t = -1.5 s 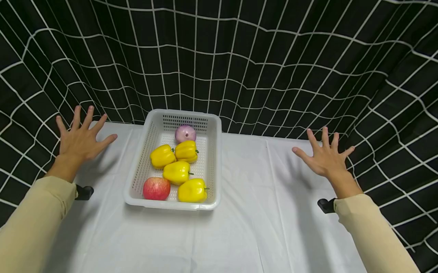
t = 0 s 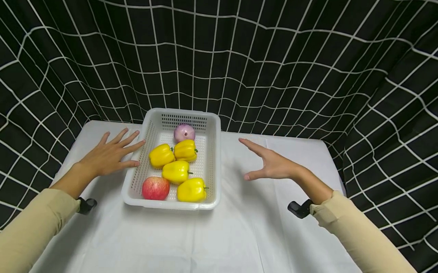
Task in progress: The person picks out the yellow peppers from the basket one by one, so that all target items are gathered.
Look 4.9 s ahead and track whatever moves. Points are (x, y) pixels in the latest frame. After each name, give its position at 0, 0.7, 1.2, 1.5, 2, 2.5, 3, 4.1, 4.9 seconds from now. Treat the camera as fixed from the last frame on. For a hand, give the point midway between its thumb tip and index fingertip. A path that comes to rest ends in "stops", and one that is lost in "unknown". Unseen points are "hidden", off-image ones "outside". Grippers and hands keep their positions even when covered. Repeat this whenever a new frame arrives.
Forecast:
yellow bell pepper: (192, 190) (192, 190) (192, 190) (192, 190) (192, 190) (192, 190) (192, 190) (191, 191) (200, 169)
right hand: (249, 156) (230, 167) (213, 168) (208, 175) (202, 178) (200, 180) (198, 183) (200, 182) (210, 162)

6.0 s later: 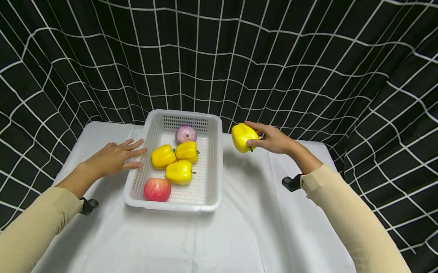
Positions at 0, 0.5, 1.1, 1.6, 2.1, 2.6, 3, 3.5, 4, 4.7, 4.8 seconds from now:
yellow bell pepper: (244, 138) (273, 144) (280, 157) stops
right hand: (254, 133) (279, 138) (286, 149) (288, 151) (289, 147) (275, 141) (248, 143) (217, 151) (203, 164) (192, 163) (192, 163)

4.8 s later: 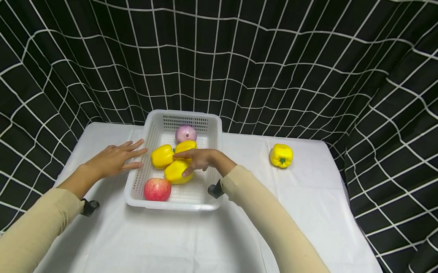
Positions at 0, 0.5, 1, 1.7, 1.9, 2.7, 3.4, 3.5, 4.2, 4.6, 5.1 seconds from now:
yellow bell pepper: (179, 172) (179, 172) (175, 173) (173, 174) (173, 174) (188, 164) (224, 140) (231, 137) (255, 142) (255, 151) (255, 154)
right hand: (192, 163) (194, 162) (191, 166) (188, 168) (189, 167) (204, 159) (237, 139) (242, 137) (264, 141) (264, 150) (264, 151)

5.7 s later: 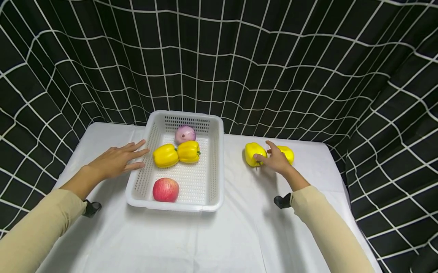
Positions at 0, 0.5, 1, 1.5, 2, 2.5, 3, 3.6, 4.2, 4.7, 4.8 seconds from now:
right hand: (266, 147) (261, 128) (234, 128) (210, 137) (202, 143) (200, 146) (201, 147) (201, 147) (201, 147) (202, 144) (203, 143)

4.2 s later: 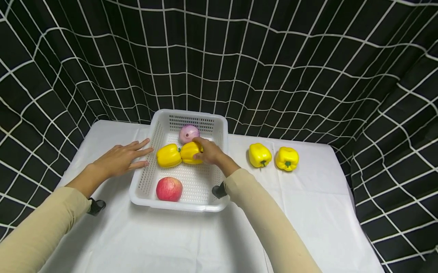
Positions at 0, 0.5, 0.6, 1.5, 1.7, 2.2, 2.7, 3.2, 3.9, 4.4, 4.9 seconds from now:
yellow bell pepper: (192, 153) (193, 150) (195, 148) (225, 146) (239, 147) (269, 154) (285, 169) (290, 177) stops
right hand: (205, 146) (206, 144) (208, 143) (237, 143) (250, 143) (278, 150) (293, 164) (297, 171) (297, 172) (296, 172) (296, 160)

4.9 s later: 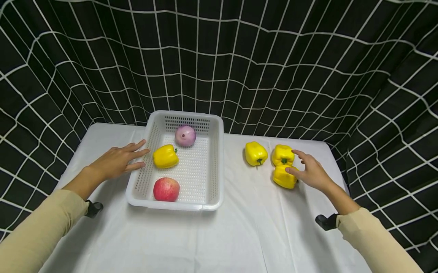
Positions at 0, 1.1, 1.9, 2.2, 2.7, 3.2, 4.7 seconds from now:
yellow bell pepper: (166, 157) (166, 157) (166, 157) (166, 157) (166, 157) (165, 157) (197, 151)
right hand: (292, 157) (230, 132) (195, 145) (191, 148) (185, 153) (182, 153) (211, 147)

